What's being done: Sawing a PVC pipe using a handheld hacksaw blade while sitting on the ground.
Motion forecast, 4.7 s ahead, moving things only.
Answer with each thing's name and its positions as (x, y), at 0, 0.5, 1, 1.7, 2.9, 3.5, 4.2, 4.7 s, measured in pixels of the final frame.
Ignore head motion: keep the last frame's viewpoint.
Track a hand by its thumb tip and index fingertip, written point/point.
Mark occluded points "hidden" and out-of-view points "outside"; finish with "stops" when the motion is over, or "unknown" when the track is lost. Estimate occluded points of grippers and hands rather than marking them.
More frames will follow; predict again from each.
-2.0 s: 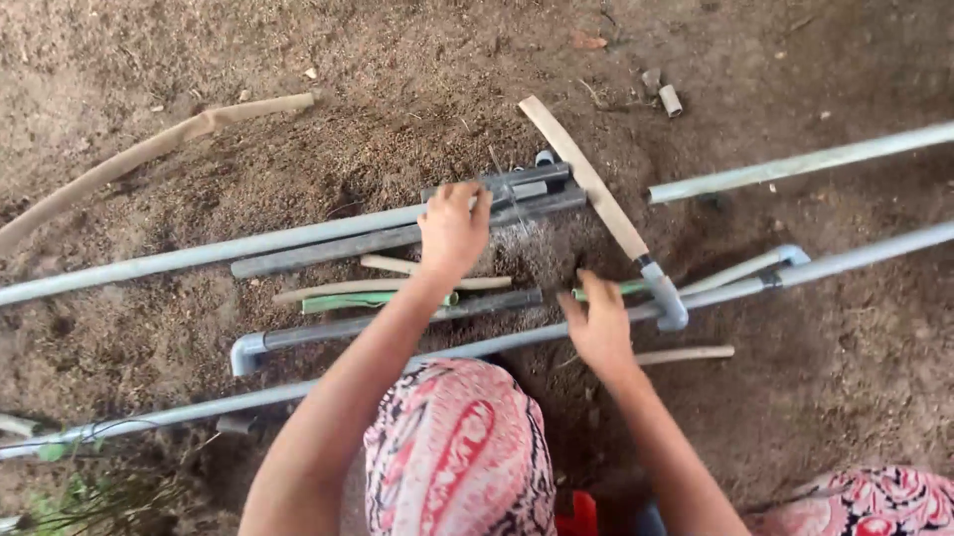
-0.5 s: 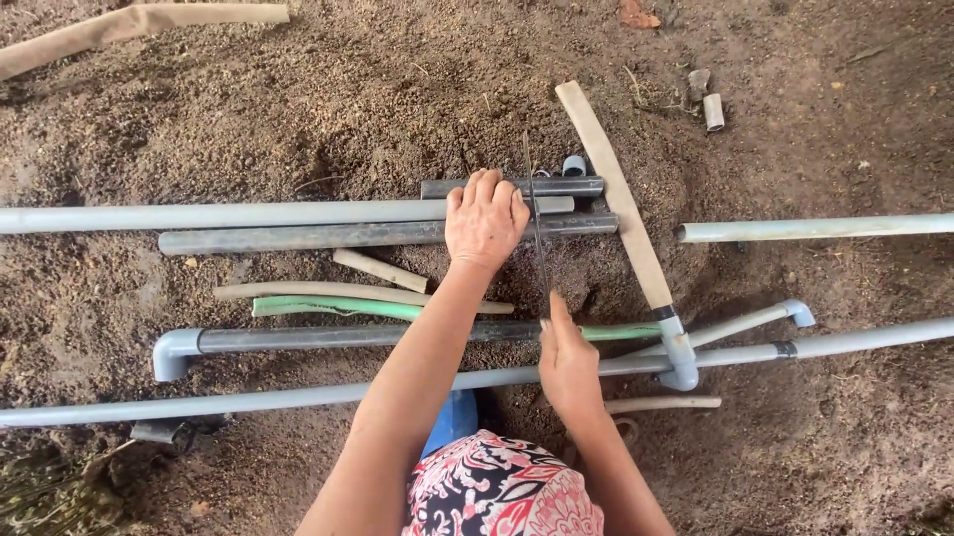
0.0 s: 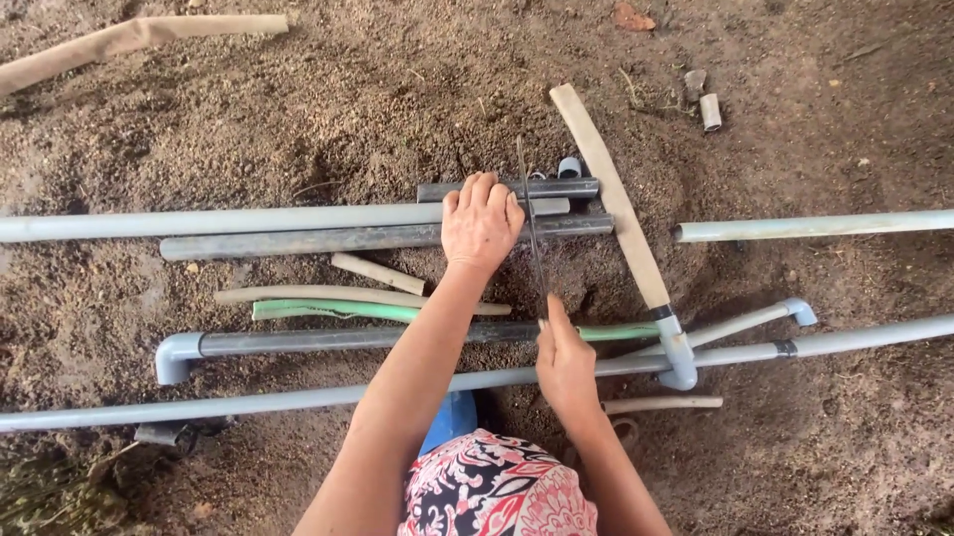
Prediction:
hacksaw blade: (531, 226) (530, 207) (531, 212) (530, 204) (526, 198) (534, 240) (528, 208) (532, 220)
right hand: (548, 326)/(551, 292) (548, 306)/(550, 273) (546, 312)/(552, 278) (546, 305)/(547, 273) (544, 297)/(546, 266) (554, 331)/(554, 299) (548, 309)/(550, 276) (547, 315)/(552, 284)

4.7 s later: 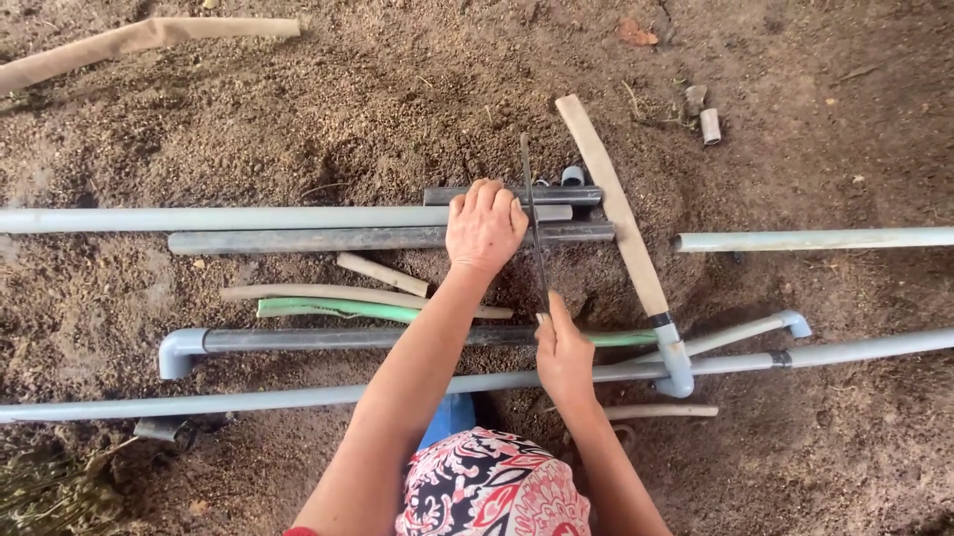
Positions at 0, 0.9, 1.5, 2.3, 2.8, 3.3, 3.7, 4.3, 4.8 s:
hacksaw blade: (534, 223) (531, 221) (529, 207) (527, 195) (530, 205) (532, 214) (532, 216) (531, 220) (528, 204)
right hand: (545, 316)/(551, 287) (543, 309)/(547, 277) (540, 299)/(545, 270) (544, 289)/(548, 260) (543, 303)/(547, 273) (544, 305)/(551, 275) (544, 306)/(551, 277) (549, 311)/(551, 281) (544, 294)/(548, 266)

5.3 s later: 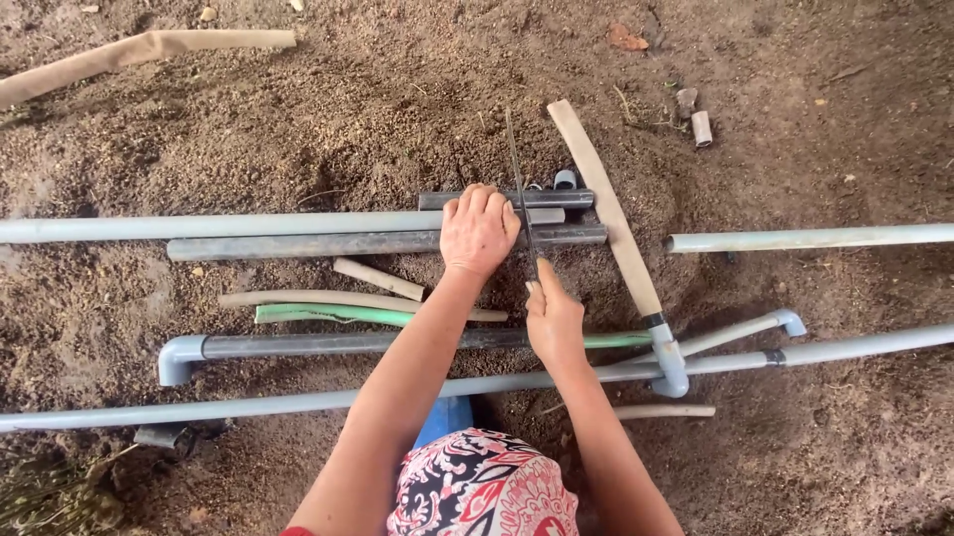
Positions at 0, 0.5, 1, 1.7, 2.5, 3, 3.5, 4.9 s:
hacksaw blade: (520, 197) (523, 198) (523, 212) (526, 213) (530, 239) (528, 224) (526, 213) (622, 248)
left hand: (509, 205)/(501, 201) (509, 205)/(501, 202) (509, 205)/(501, 202) (511, 206)/(502, 202) (511, 204)/(503, 200) (510, 204)/(502, 199) (512, 205)/(504, 200) (587, 184)/(567, 188)
right hand: (538, 290)/(543, 262) (539, 291)/(542, 264) (540, 304)/(544, 275) (541, 301)/(546, 274) (546, 325)/(549, 298) (545, 315)/(549, 287) (542, 301)/(547, 274) (614, 352)/(614, 304)

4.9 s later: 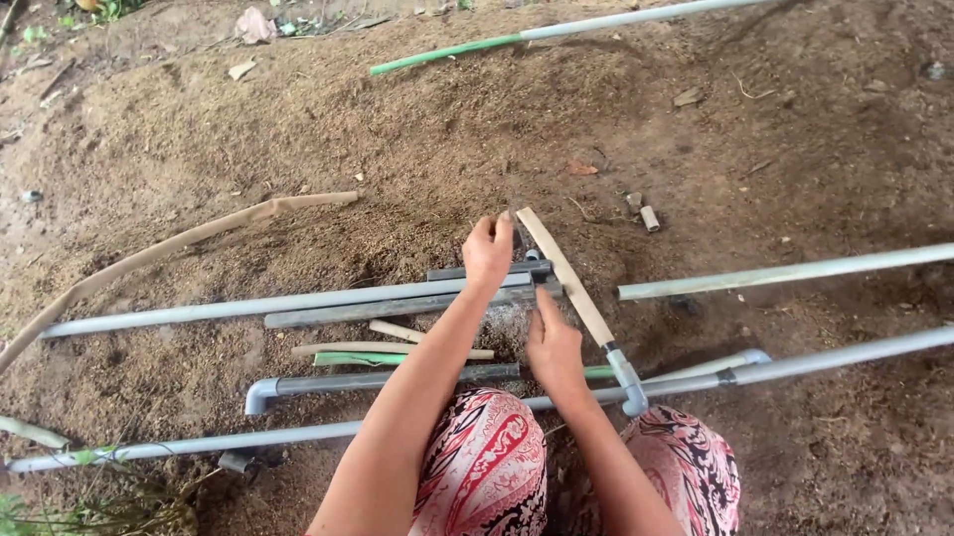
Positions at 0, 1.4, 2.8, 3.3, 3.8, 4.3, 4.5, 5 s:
hacksaw blade: (526, 246) (490, 252) (513, 244) (513, 231) (519, 240) (504, 262) (518, 217) (519, 216)
small dark PVC pipe fitting: (511, 234) (475, 229) (491, 228) (497, 226) (500, 229) (482, 226) (513, 237) (517, 236)
left hand: (507, 218)/(507, 230) (451, 213)/(457, 223) (482, 215)/(486, 232) (490, 215)/(487, 233) (484, 205)/(489, 223) (467, 209)/(474, 224) (488, 215)/(492, 235) (508, 223)/(499, 237)

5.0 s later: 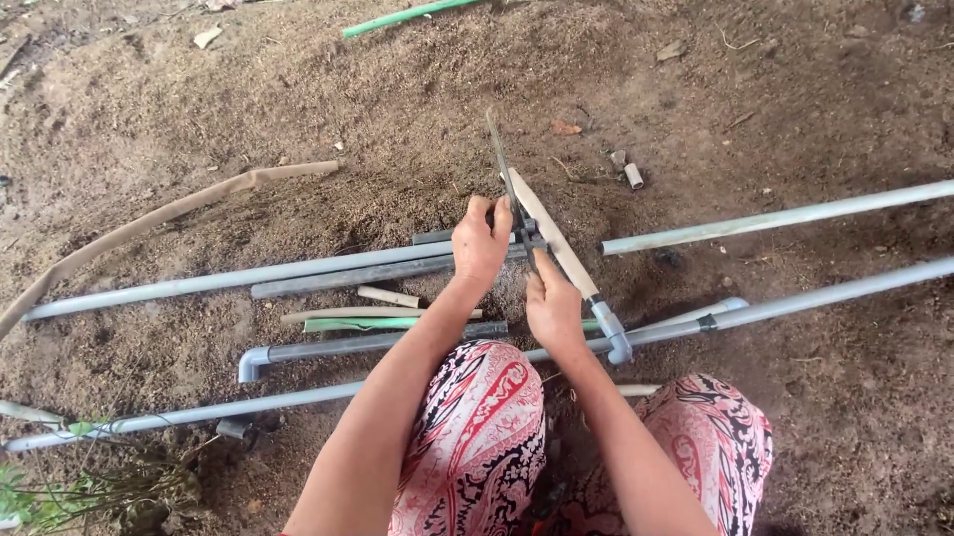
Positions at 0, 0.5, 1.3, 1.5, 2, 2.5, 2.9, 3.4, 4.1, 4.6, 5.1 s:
hacksaw blade: (510, 191) (494, 208) (511, 198) (529, 172) (511, 224) (507, 223) (505, 225) (504, 236) (511, 209) (520, 228) (500, 241)
small dark PVC pipe fitting: (510, 213) (481, 199) (504, 212) (485, 198) (483, 196) (482, 194) (478, 195) (479, 205) (503, 206) (500, 211) (473, 203)
left hand: (500, 199)/(492, 215) (470, 186)/(476, 204) (495, 190)/(497, 212) (484, 179)/(484, 192) (472, 177)/(478, 191) (470, 175)/(474, 188) (466, 178)/(471, 189) (465, 184)/(469, 198) (487, 193)/(485, 206) (478, 183)/(486, 199) (453, 183)/(463, 198)
right hand: (531, 279)/(530, 253) (522, 290)/(521, 259) (530, 284)/(533, 254) (547, 276)/(551, 246) (539, 299)/(539, 267) (541, 309)/(539, 276) (543, 312)/(541, 280) (531, 316)/(530, 285) (530, 298)/(532, 267) (533, 305)/(533, 271) (525, 313)/(527, 280)

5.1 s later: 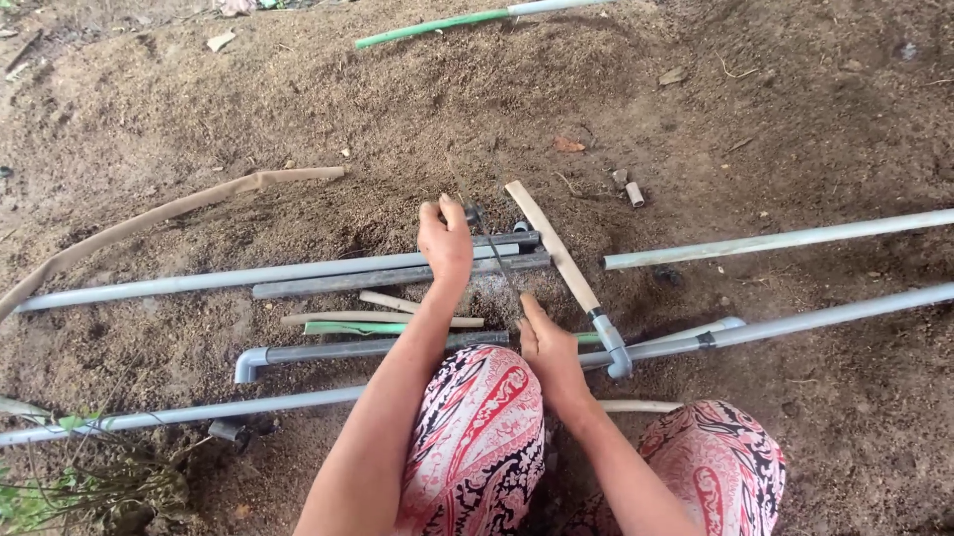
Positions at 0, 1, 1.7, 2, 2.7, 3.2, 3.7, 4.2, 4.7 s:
hacksaw blade: (496, 253) (492, 219) (481, 224) (486, 232) (487, 246) (485, 243) (487, 246) (488, 257) (491, 263)
small dark PVC pipe fitting: (470, 216) (491, 233) hidden hidden hidden hidden hidden hidden hidden
left hand: (452, 196)/(460, 211) (483, 223)/(480, 240) (476, 224)/(470, 234) (476, 231)/(473, 241) (473, 234)/(475, 244) stops
right hand: (519, 325)/(521, 293) (505, 289)/(511, 269) (496, 274)/(503, 261) (498, 286)/(504, 274) (506, 298)/(510, 288) (507, 295)/(511, 283) (504, 299)/(503, 287) (505, 310)/(513, 297) (505, 311)/(513, 299)

